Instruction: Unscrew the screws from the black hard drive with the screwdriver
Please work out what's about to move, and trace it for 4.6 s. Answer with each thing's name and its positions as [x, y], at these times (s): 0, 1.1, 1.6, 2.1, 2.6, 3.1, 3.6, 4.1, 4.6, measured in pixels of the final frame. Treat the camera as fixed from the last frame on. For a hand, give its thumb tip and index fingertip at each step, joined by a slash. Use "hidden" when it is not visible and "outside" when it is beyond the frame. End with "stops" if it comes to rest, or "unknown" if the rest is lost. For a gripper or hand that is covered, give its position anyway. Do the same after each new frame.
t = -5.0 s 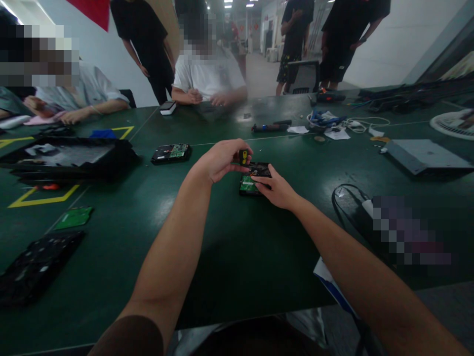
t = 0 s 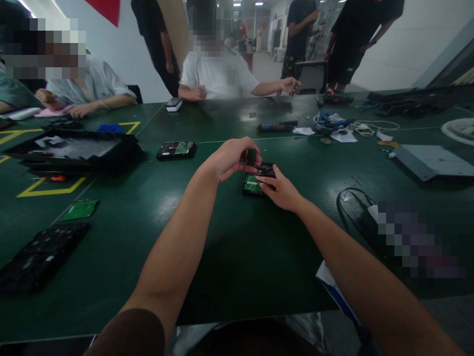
black and yellow screwdriver: [250, 157] [250, 154] [248, 153] [249, 154] [250, 154] [250, 154] [251, 154] [264, 157] [270, 161]
left hand: [258, 145]/[260, 151] [254, 141]/[257, 146] [253, 140]/[257, 146] [255, 140]/[258, 148] [256, 141]/[259, 149] [256, 142]/[258, 149] [257, 140]/[258, 149] [272, 144]/[276, 151] [279, 149]/[279, 153]
right hand: [261, 185]/[257, 176] [262, 184]/[257, 177] [293, 167]/[287, 161] [284, 175]/[284, 177] [273, 173]/[271, 174] [256, 186]/[255, 185] [264, 177]/[261, 176] [264, 175]/[266, 170] [268, 173]/[267, 169]

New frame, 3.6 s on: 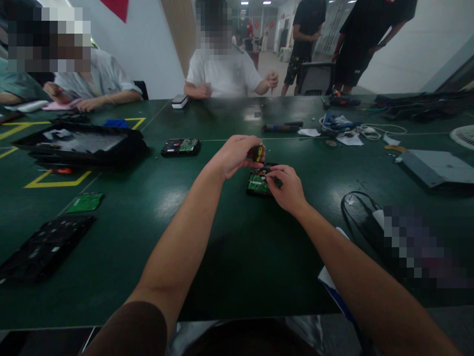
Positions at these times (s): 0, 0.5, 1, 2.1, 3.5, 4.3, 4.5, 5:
black and yellow screwdriver: [258, 154] [271, 158] [277, 162] [244, 175] [227, 181] [241, 177] stops
left hand: [264, 141]/[265, 149] [280, 145]/[284, 152] [287, 150]/[286, 154] [260, 155]/[255, 169] [253, 168]/[243, 176] [260, 158]/[255, 169] [260, 158]/[256, 170] [258, 153]/[255, 166]
right hand: [269, 178]/[266, 177] [270, 175]/[271, 170] [273, 174]/[273, 170] [274, 173]/[280, 159] [287, 177]/[284, 176] [300, 174]/[300, 176] [303, 172]/[301, 174] [289, 171]/[288, 173]

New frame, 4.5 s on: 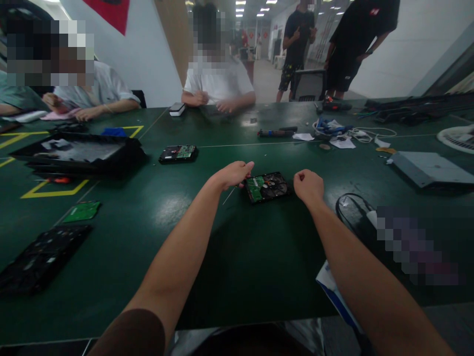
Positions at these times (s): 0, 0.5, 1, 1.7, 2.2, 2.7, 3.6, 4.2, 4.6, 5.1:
black and yellow screwdriver: [238, 182] [238, 179] [239, 178] [236, 178] [246, 154] stops
left hand: [256, 162]/[252, 174] [254, 158]/[251, 170] [253, 158]/[250, 170] [253, 159]/[247, 171] [258, 149]/[254, 150] [259, 148]/[255, 150] [259, 151]/[256, 151] [257, 147]/[249, 150] [259, 148]/[247, 149] [258, 150]/[255, 151]
right hand: [298, 175]/[297, 178] [285, 174]/[283, 176] [278, 178]/[277, 173] [259, 205]/[258, 186] [256, 201]/[255, 184] stops

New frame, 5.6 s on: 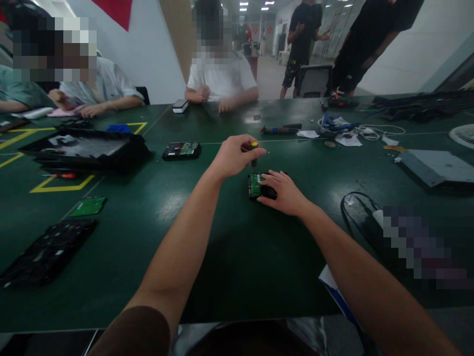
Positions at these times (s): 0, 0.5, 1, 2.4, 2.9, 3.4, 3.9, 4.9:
left hand: [266, 151]/[261, 151] [262, 151]/[262, 150] [263, 149]/[263, 147] [257, 140]/[254, 143] [254, 141]/[256, 146] [257, 142]/[259, 145] [253, 141]/[258, 146] [248, 140]/[254, 146]

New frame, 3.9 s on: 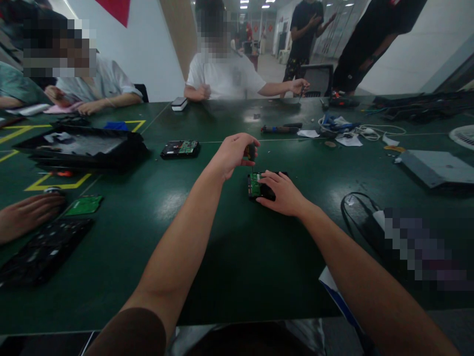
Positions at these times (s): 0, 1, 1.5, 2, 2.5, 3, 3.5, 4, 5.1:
right hand: [260, 199]/[258, 182] [260, 199]/[257, 182] [260, 199]/[257, 182] [260, 191]/[258, 183] [259, 188]/[259, 184] [263, 186]/[261, 184] [263, 184]/[264, 186] [263, 188]/[263, 186] [262, 188]/[262, 187]

